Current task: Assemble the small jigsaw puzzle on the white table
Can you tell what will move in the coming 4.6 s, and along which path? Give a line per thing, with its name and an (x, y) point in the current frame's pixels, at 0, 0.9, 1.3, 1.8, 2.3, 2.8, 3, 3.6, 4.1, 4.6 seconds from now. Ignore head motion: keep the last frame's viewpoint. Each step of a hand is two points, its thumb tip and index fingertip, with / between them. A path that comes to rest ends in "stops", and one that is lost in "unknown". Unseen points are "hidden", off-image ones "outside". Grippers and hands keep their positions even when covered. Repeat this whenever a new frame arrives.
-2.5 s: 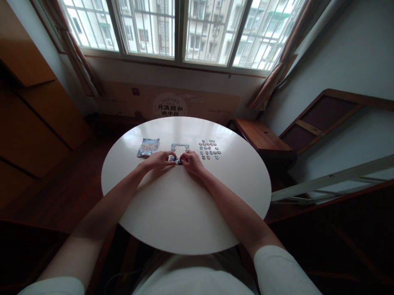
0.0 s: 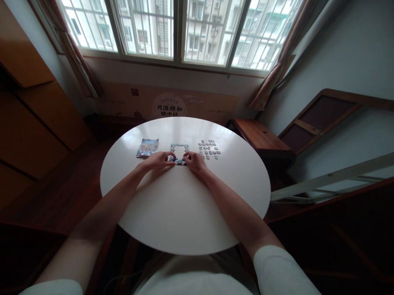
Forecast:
small jigsaw piece: (211, 144) (211, 144) (210, 143) (210, 144) (210, 142) (203, 135) (192, 144) (185, 156) stops
right hand: (185, 157)/(183, 157) (213, 146)/(212, 144) (211, 148)/(211, 145) (211, 147)/(211, 145) (211, 147)/(212, 144) (203, 138)/(202, 136) (192, 144)/(193, 143) (184, 156)/(185, 156) stops

